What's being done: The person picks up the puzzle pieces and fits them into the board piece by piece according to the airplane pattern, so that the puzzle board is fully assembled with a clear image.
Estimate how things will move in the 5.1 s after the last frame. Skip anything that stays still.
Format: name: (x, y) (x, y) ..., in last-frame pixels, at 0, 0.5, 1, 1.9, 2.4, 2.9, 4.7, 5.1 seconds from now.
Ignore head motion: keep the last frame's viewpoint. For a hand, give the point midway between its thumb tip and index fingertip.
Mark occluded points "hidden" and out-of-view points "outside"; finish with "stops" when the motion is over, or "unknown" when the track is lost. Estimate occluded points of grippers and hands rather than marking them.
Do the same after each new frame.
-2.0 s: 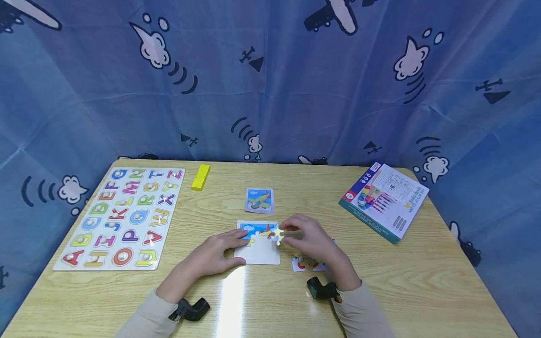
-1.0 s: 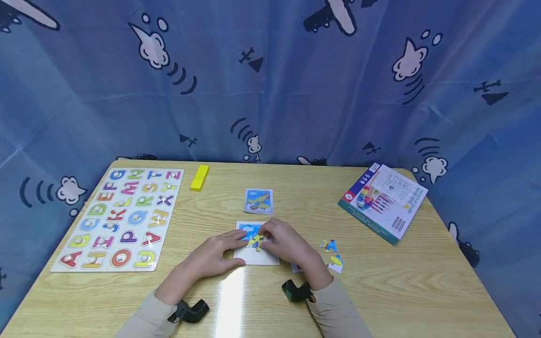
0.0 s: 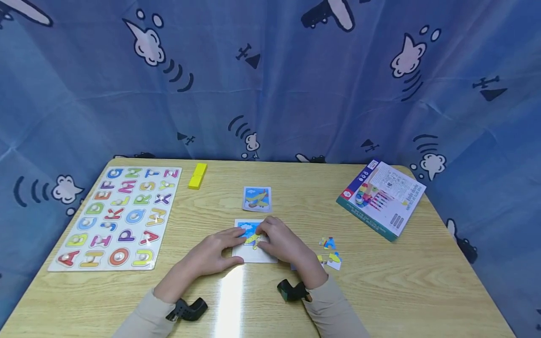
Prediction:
blue sky puzzle piece: (328, 243) (328, 243) (328, 243) (328, 243) (327, 242) (327, 243) (297, 235) (277, 235)
right hand: (266, 239) (267, 239) (275, 233) (334, 234) (339, 238) (338, 239) (310, 234) (290, 233)

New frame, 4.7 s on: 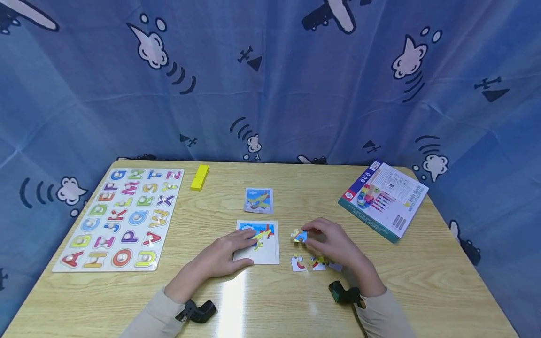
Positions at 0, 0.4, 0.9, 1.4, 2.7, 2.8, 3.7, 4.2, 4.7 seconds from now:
blue sky puzzle piece: (299, 237) (279, 237) (270, 238) stops
right hand: (312, 235) (292, 234) (281, 238) (279, 239) (278, 241) (277, 241) (282, 240) (304, 253) (309, 263)

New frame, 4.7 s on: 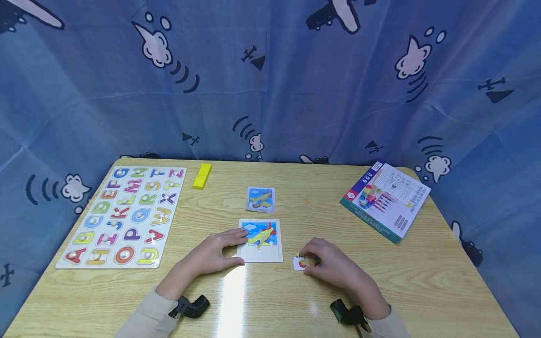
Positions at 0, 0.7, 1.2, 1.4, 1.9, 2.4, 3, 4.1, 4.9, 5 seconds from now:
white corner puzzle piece with red nose: (300, 263) (299, 262) (294, 253) (288, 249) (264, 245) (250, 250) (248, 250) (244, 252) stops
right hand: (310, 262) (310, 260) (304, 252) (298, 249) (274, 246) (260, 250) (258, 249) (255, 251) stops

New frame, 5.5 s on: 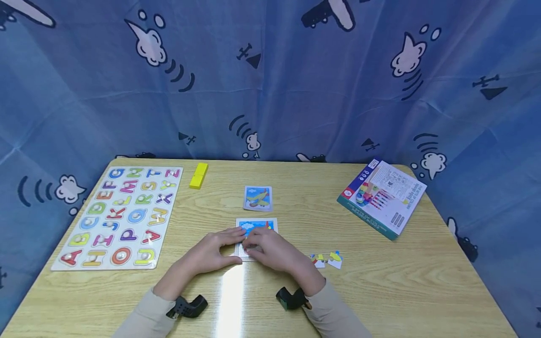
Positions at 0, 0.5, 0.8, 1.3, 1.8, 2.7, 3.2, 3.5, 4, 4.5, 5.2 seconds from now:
puzzle piece with airplane wheel: (318, 260) (318, 260) (318, 260) (318, 260) (318, 260) (317, 261) (317, 261) (314, 258) (298, 245) (267, 244) (255, 249)
right hand: (254, 250) (258, 249) (258, 249) (257, 250) (272, 240) (325, 258) (329, 260) (325, 256) (308, 244) (278, 244) (267, 247)

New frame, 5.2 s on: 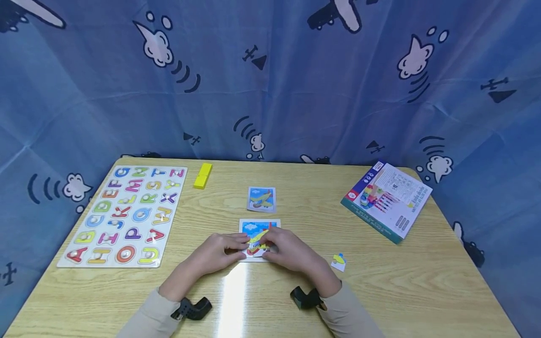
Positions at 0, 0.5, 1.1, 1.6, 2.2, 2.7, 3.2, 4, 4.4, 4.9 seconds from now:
right hand: (271, 249) (271, 249) (270, 249) (268, 250) (268, 251) (270, 249) (307, 248) (345, 259) (348, 262) (348, 264)

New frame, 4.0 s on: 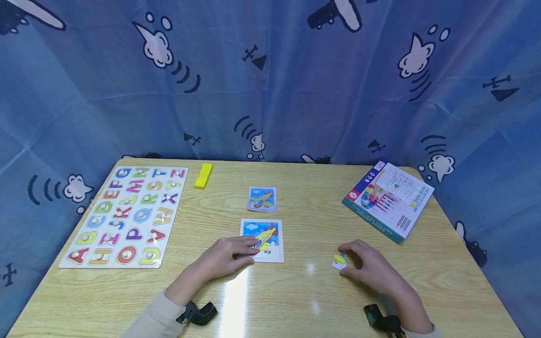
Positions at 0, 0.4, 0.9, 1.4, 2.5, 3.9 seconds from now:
corner puzzle piece with yellow wing: (340, 262) (340, 263) (339, 263) (333, 258) (274, 245) hidden
right hand: (347, 259) (350, 263) (349, 264) (343, 257) (285, 245) unknown

